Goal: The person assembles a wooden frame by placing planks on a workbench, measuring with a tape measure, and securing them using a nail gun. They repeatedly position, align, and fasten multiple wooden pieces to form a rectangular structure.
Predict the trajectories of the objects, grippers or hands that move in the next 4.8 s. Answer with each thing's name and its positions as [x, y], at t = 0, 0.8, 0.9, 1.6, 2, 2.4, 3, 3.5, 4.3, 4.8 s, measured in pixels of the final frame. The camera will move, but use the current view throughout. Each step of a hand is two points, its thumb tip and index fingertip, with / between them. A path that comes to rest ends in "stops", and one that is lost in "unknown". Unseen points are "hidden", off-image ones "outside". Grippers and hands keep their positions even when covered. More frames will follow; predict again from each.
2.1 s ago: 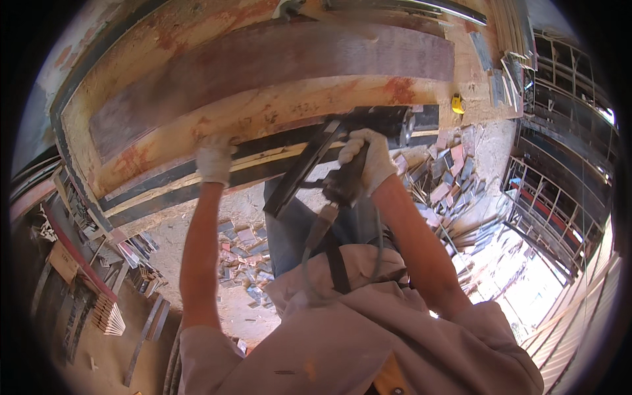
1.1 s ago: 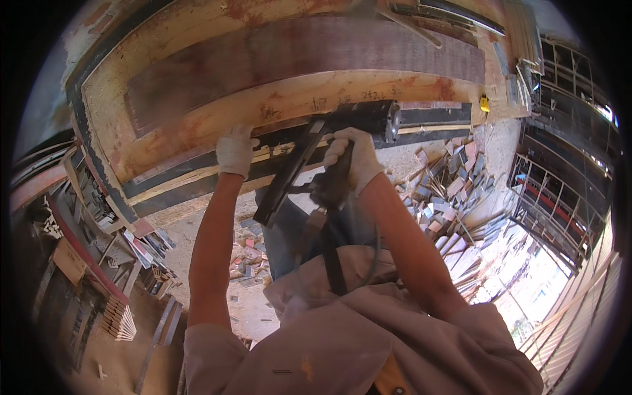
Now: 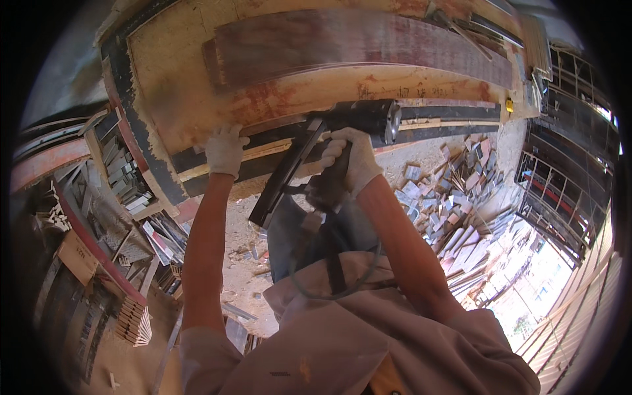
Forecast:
black pneumatic nail gun: [335, 140] [251, 163] [233, 165] [467, 181] [502, 103] [497, 53] [504, 60] stops
long black plywood panel with strips: [321, 140] [326, 143] [340, 135] [383, 126] [415, 123] [426, 107] [453, 115] [432, 101] [378, 113] [327, 122]
left hand: [243, 139]/[238, 126] [212, 149]/[207, 136] [210, 150]/[205, 137] [240, 148]/[228, 123] [362, 119]/[360, 97] [368, 112]/[371, 99] [383, 147]/[394, 127] [393, 146]/[399, 120] [382, 153]/[366, 133] [283, 178]/[255, 167]
right hand: [333, 128]/[332, 131] [261, 152]/[265, 158] [243, 156]/[241, 159] [472, 170]/[471, 183] [499, 114]/[506, 109] [491, 59]/[496, 50] [490, 115]/[490, 105] [452, 134]/[448, 117] [469, 135]/[476, 114] [410, 115]/[404, 119]

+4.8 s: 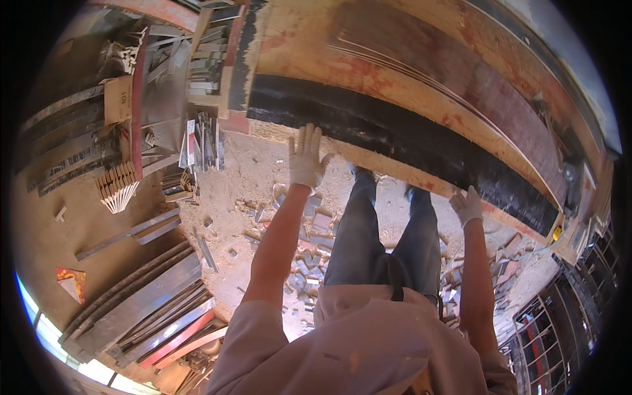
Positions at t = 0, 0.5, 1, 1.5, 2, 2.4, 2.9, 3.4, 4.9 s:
long black plywood panel with strips: [400, 138] [404, 133] [412, 131] [393, 150] [243, 133] [210, 97] outside outside outside
long orange-red plywood panel: [158, 10] [158, 10] [158, 10] [158, 10] [158, 10] [158, 10] [158, 10] hidden [95, 32]
left hand: [332, 153]/[316, 127] [301, 108]/[301, 119] [306, 103]/[300, 124] [270, 142]/[273, 135] [153, 125]/[155, 119] [178, 90]/[180, 89] [178, 43]/[185, 44] unknown
right hand: [471, 186]/[464, 187] [471, 169]/[459, 173] [470, 169]/[458, 169] [456, 183]/[453, 172] [301, 190]/[317, 158] [121, 116]/[127, 101] [89, 40]/[93, 38] [131, 10]/[143, 7] unknown

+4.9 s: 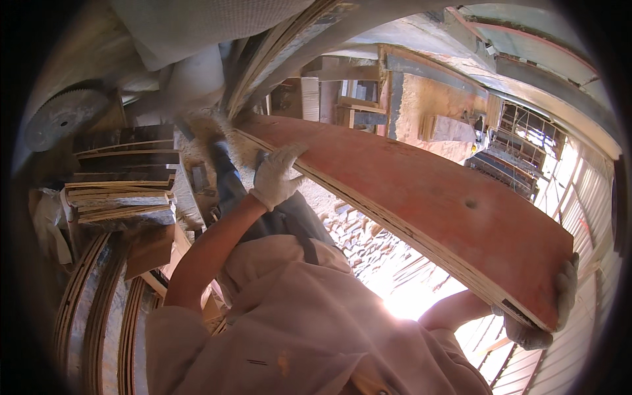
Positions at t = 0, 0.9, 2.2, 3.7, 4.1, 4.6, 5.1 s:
long orange-red plywood panel: [415, 197] [438, 164] hidden hidden hidden hidden hidden
wooden-handled claw hammer: hidden hidden [509, 202] [484, 135] [488, 126] [475, 108] [475, 108]
reddish-brown plywood plank: [452, 129] [452, 129] [452, 129] [452, 129] [452, 129] [444, 129] [473, 138]
left hand: [304, 177]/[306, 147] [290, 151]/[269, 119] [380, 179]/[386, 164] [458, 119]/[457, 123] [471, 115]/[471, 117] [456, 139]/[449, 142] [478, 142]/[475, 145]
right hand: [543, 338]/[567, 289] [579, 269]/[609, 210] [418, 268]/[415, 265] [474, 150]/[478, 145] [469, 137]/[469, 133] [472, 133]/[475, 132] [476, 135]/[472, 133]

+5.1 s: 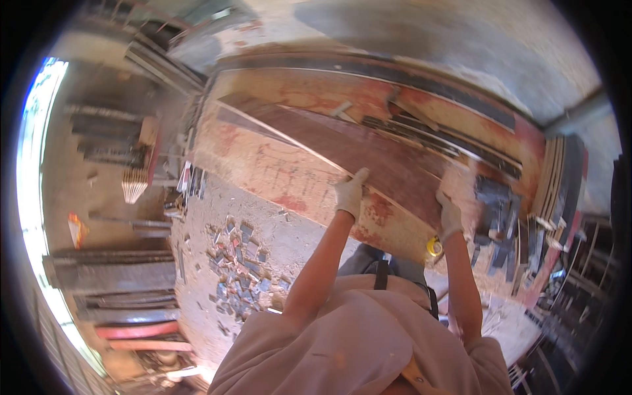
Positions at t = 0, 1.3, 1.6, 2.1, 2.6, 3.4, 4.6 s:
yellow tape measure: [434, 247] [434, 247] [434, 247] [441, 248] [447, 249] hidden [453, 288]
reddish-brown plywood plank: [346, 153] [269, 280] [329, 273] [295, 217] [328, 202] [243, 236] [243, 236]
reddish-brown plywood plank: [332, 146] [332, 146] [332, 146] [332, 146] [332, 146] [339, 164] [294, 204]
left hand: [364, 168]/[362, 179] [264, 232]/[280, 211] [302, 221]/[302, 213] [362, 213]/[354, 214] [361, 234]/[355, 233] [325, 189]/[321, 173] [260, 186]/[277, 174]
right hand: [436, 191]/[433, 191] [300, 331]/[297, 312] [406, 251]/[406, 230] [421, 222]/[414, 221] [446, 254]/[446, 244] [403, 226]/[410, 212] [317, 289]/[328, 267]

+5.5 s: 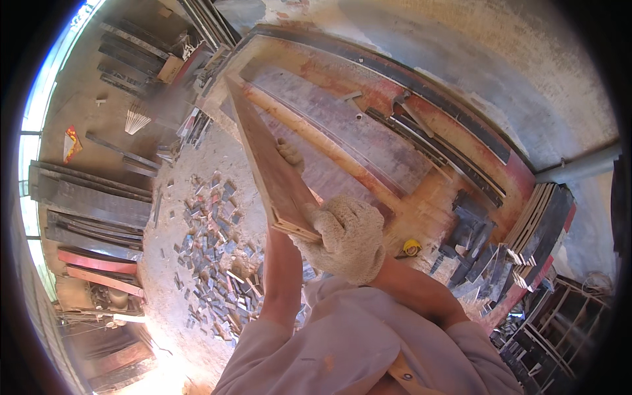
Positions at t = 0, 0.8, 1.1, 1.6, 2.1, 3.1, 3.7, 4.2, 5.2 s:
reddish-brown plywood plank: [272, 168] [300, 150] [285, 159] [303, 136] [296, 157] [279, 157] [283, 153] [309, 163] [300, 159]
left hand: [268, 143]/[282, 139] [276, 130]/[291, 128] [271, 137]/[282, 132] [281, 126]/[299, 117] [277, 133]/[292, 132] [266, 138]/[289, 128] [265, 133]/[282, 128] [315, 171]/[316, 179] [324, 178]/[322, 180]
right hand: [299, 228]/[306, 210] [319, 207]/[330, 192] [307, 217]/[316, 184] [342, 211]/[337, 189] [333, 251]/[349, 195] [290, 209]/[296, 174] [288, 203]/[301, 186] [403, 219]/[404, 231] [383, 217]/[383, 226]

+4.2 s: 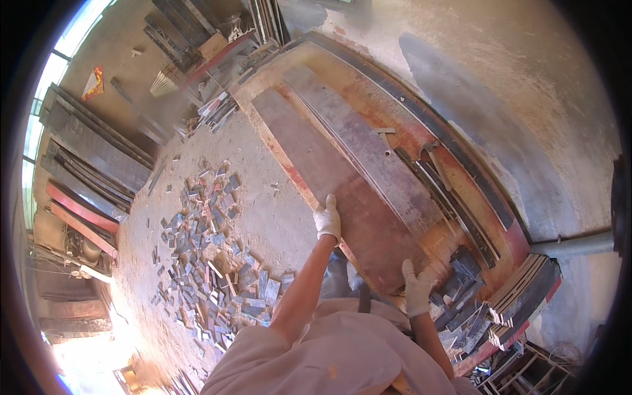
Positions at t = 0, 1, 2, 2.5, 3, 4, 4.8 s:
reddish-brown plywood plank: [336, 188] [322, 180] [299, 140] stops
worn gray-brown plywood plank: [365, 148] [365, 148] [364, 155] [323, 169] [322, 157] [362, 164] [340, 172]
left hand: [330, 195]/[327, 202] [333, 203]/[329, 204] [353, 229]/[349, 232] [322, 168]/[338, 166] [323, 169]/[337, 166] [380, 187]/[372, 175] [354, 205]/[353, 201]
right hand: [404, 261]/[401, 272] [381, 254]/[378, 261] [410, 221]/[410, 221] [343, 228]/[352, 227] [342, 227]/[354, 209] [410, 240]/[399, 245] [410, 264]/[405, 256]

